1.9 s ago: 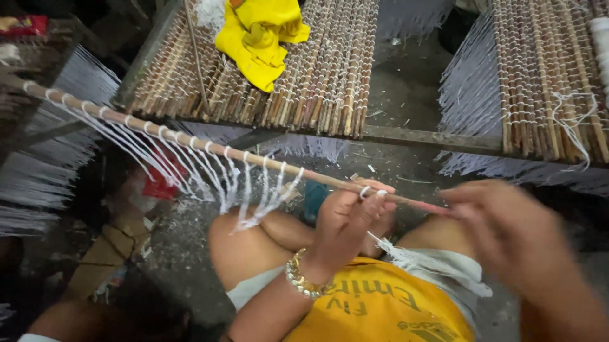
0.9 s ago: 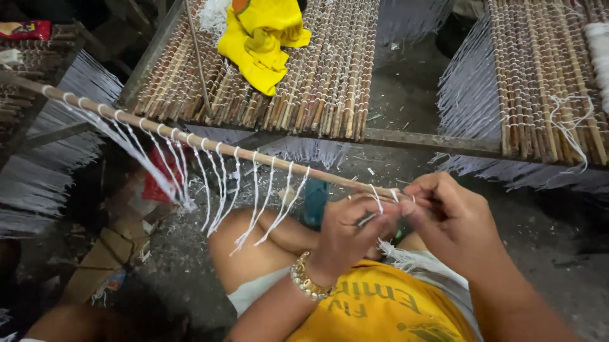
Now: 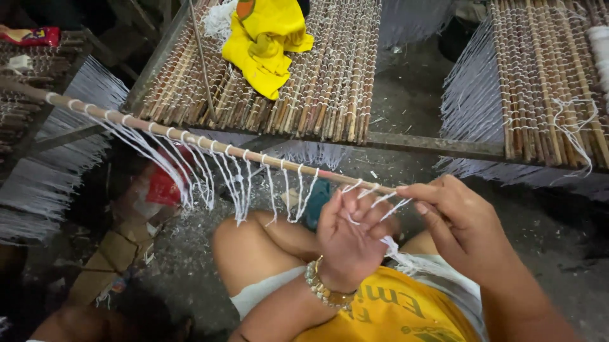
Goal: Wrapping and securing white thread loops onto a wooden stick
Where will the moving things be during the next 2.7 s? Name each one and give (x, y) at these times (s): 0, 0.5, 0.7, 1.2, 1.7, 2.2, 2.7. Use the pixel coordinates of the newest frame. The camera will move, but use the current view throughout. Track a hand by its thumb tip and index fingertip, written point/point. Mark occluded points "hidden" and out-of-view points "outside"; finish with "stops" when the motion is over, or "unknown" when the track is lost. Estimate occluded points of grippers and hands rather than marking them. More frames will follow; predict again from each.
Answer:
wooden stick with white thread loops: (219, 147) (254, 87) (285, 74) (323, 96) (329, 109) (328, 107) (333, 110)
left hand: (342, 194)/(349, 213) (330, 204)/(338, 223) (345, 236)/(349, 232) (378, 152)/(387, 107) (397, 171)/(417, 132) (410, 184)/(442, 145) (370, 157)/(392, 122)
right hand: (421, 213)/(403, 195) (504, 177)/(461, 146) (517, 164)/(499, 128) (526, 191)/(528, 168) (518, 202)/(515, 180) (519, 201)/(517, 182) (528, 203)/(530, 180)

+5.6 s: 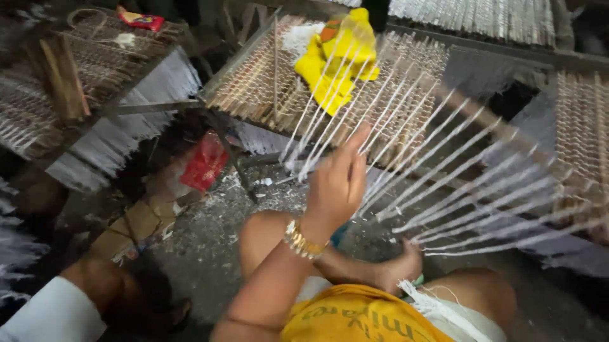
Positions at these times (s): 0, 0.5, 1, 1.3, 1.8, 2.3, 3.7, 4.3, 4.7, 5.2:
wooden stick with white thread loops: hidden hidden outside (554, 118) (555, 132) (557, 154) (557, 154) hidden hidden hidden
handful of coins: hidden hidden hidden hidden hidden hidden outside (458, 263) (412, 266) (397, 269)
left hand: (360, 158)/(369, 127) (360, 257)/(361, 238) (361, 255)/(361, 243) (360, 254)/(361, 246) (359, 256)/(361, 252) (349, 255)/(352, 249) (339, 259)/(344, 253) (409, 271)/(420, 257) (392, 278)/(399, 262) (389, 280)/(389, 257)

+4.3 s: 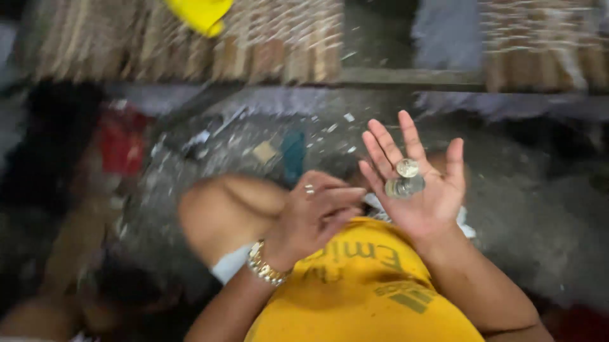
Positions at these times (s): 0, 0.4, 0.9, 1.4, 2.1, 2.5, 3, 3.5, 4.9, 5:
handful of coins: (405, 181) (356, 204) (342, 212) (337, 214) (343, 211) (341, 209) (340, 213) (342, 206) hidden hidden
left hand: (353, 213)/(360, 194) (338, 226)/(340, 207) (337, 227)/(330, 203) (324, 216)/(319, 197) (334, 227)/(329, 213) (342, 230)/(327, 203) (330, 210)/(325, 188) (285, 179)/(290, 190) (302, 195)/(317, 179) (306, 194)/(314, 174)
right hand: (459, 140)/(404, 116) (399, 154)/(338, 145) (373, 161)/(320, 157) (366, 162)/(317, 162) (382, 162)/(329, 155) (380, 161)/(328, 153) (371, 163)/(320, 157) (356, 170)/(340, 177) (323, 215)/(324, 206) (335, 192)/(335, 191)

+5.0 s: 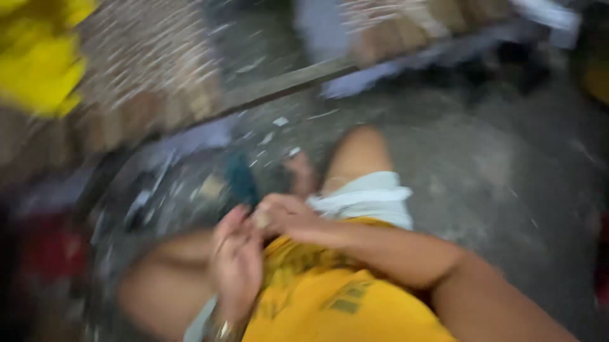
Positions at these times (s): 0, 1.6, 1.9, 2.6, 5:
left hand: (237, 234)/(238, 211) outside outside (251, 240)/(243, 240) (246, 249)/(239, 250)

